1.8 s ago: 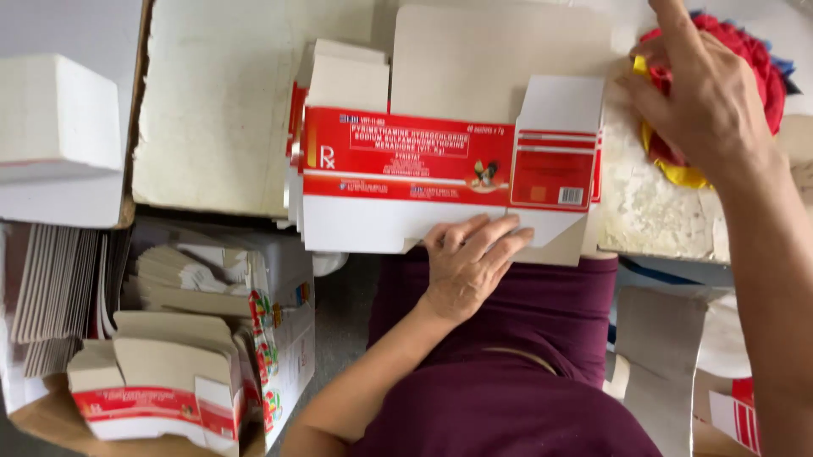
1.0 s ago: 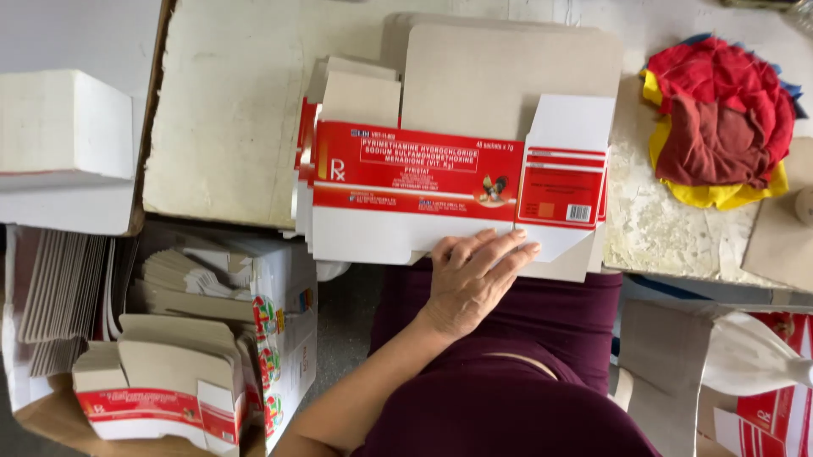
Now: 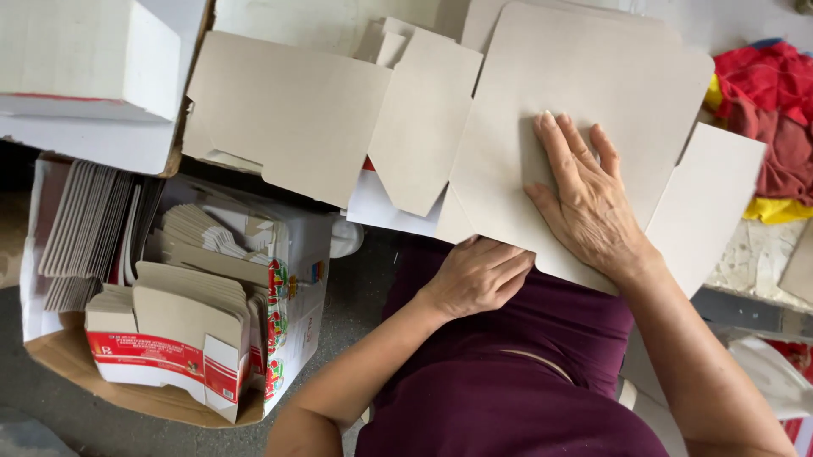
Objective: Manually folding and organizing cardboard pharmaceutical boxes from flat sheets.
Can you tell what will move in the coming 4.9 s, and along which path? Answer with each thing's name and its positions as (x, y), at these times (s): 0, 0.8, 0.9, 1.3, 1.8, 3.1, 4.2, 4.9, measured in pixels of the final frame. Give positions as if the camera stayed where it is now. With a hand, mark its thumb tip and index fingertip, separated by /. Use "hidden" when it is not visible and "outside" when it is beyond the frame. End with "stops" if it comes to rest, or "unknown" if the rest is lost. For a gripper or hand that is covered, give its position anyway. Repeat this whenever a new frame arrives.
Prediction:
red and white cardboard box blank: (495, 146) (531, 137) (531, 144) (527, 146) (534, 145) (550, 139) stops
left hand: (524, 266)/(524, 256) (423, 219)/(436, 144) (452, 240)/(453, 157) (454, 143)/(426, 81) (458, 145)/(431, 84) (552, 187)/(541, 117) stops
right hand: (532, 191)/(551, 120) (603, 160)/(659, 72) (586, 160)/(674, 68) (564, 164)/(627, 86) (564, 164)/(612, 88) (632, 165)/(610, 148) (648, 177)/(605, 149) (654, 204)/(602, 186)

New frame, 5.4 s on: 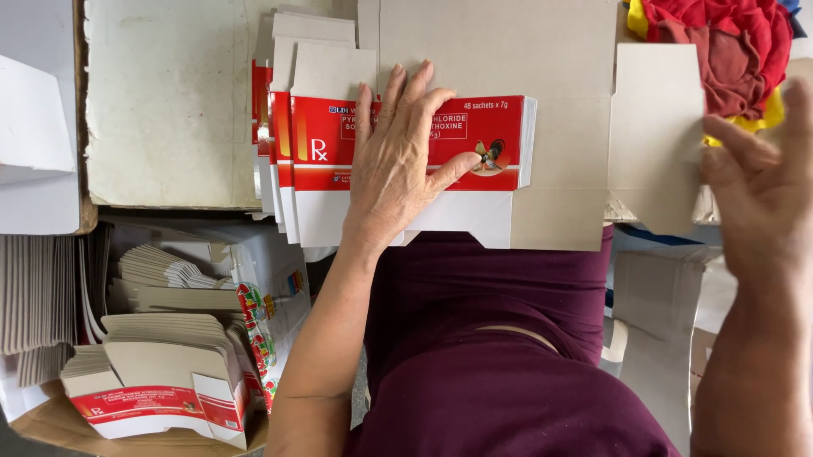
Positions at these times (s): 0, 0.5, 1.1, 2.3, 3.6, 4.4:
red and white cardboard box blank: (467, 114) (450, 119) (446, 124) (435, 112) (427, 120) hidden
red and white cardboard box blank: hidden hidden hidden hidden outside (408, 139)
left hand: (482, 164)/(450, 92) (476, 165)/(442, 94) (479, 160)/(446, 93) (512, 225)/(522, 205) (497, 235)/(514, 209) (440, 304)/(434, 295)
right hand: (730, 157)/(759, 113) (552, 83)/outside (518, 109)/(543, 35) (494, 161)/(536, 42) (685, 176)/(646, 147) (447, 172)/(439, 107)

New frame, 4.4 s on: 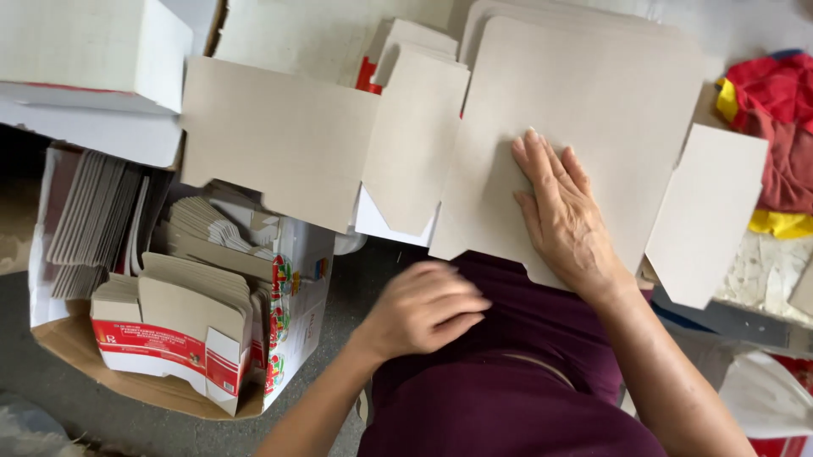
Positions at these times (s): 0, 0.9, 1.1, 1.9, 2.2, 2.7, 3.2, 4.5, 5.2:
red and white cardboard box blank: (495, 152) (531, 154) (539, 152) (538, 154) (540, 153) (549, 150) (585, 145) (546, 145) (541, 147)
left hand: (478, 310)/(475, 301) (438, 131)/(411, 70) (449, 131)/(413, 75) (459, 128)/(412, 74) (461, 127)/(413, 75) (554, 192)/(546, 117) (575, 197)/(569, 120) (546, 196)/(540, 119) (546, 198)/(536, 123)
right hand: (520, 190)/(535, 130) (562, 167)/(634, 105) (564, 170)/(627, 112) (583, 156)/(628, 114) (584, 156)/(629, 117) (591, 154)/(652, 107) outside (616, 190)/(598, 172) (637, 181)/(592, 168)

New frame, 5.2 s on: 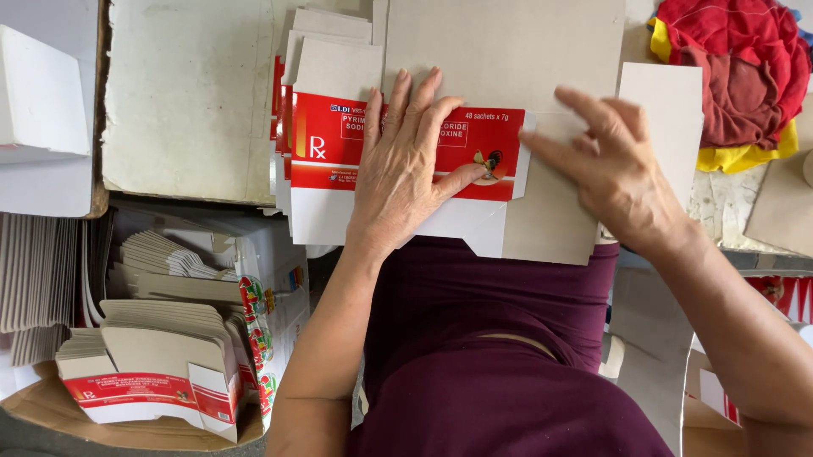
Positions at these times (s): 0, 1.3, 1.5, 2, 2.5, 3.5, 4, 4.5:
red and white cardboard box blank: (470, 124) (468, 122) (470, 123) (469, 121) (456, 125) (454, 120) stops
right hand: (576, 143)/(525, 140) (569, 210)/(521, 212) (587, 189)/(522, 183) (696, 157)/(783, 81) (535, 133)/(556, 52) (513, 149)/(525, 82) stops

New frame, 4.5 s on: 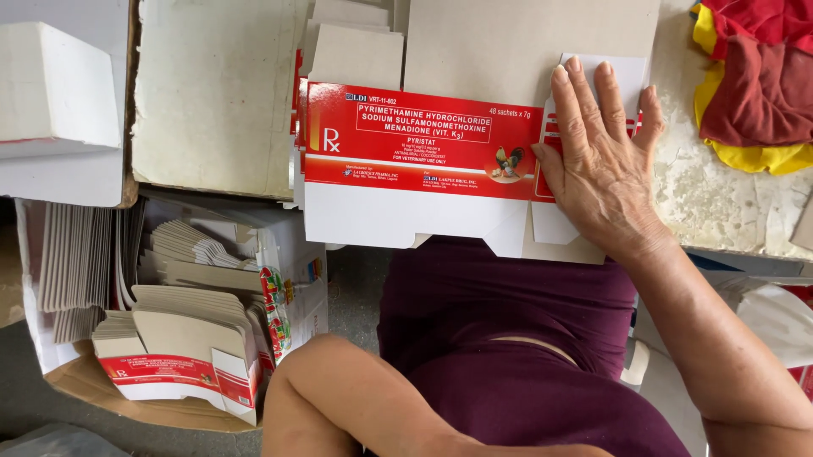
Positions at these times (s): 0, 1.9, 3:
red and white cardboard box blank: (478, 121) (463, 109) (463, 109)
left hand: outside (511, 244)/(527, 191) (514, 234)/(538, 200)
right hand: (540, 146)/(563, 74) (704, 96)/(662, 32) (740, 160)/(720, 139)

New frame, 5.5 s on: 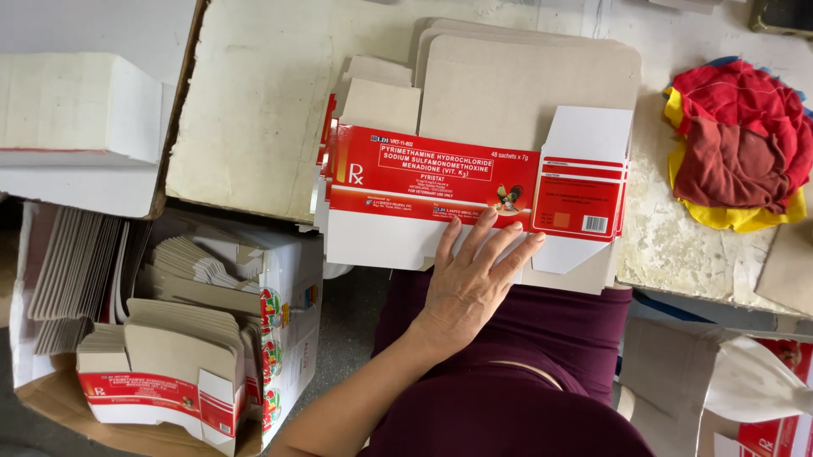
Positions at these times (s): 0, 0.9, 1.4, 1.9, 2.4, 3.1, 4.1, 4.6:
red and white cardboard box blank: hidden (475, 162) (471, 164) (487, 180) (483, 172) (496, 179) (513, 170) (527, 166)
left hand: (519, 270)/(541, 237) (500, 272)/(522, 255) (291, 252)/(300, 239) (420, 279)/(438, 212) (385, 181)/(362, 126) (373, 166)/(356, 117) (497, 220)/(478, 141) (519, 214)/(489, 143)
right hand: (736, 247)/(712, 208) (512, 214)/(505, 160) (505, 215)/(506, 158) (559, 169)/(630, 111) (531, 192)/(612, 122) (510, 198)/(564, 140) (574, 203)/(625, 122) outside

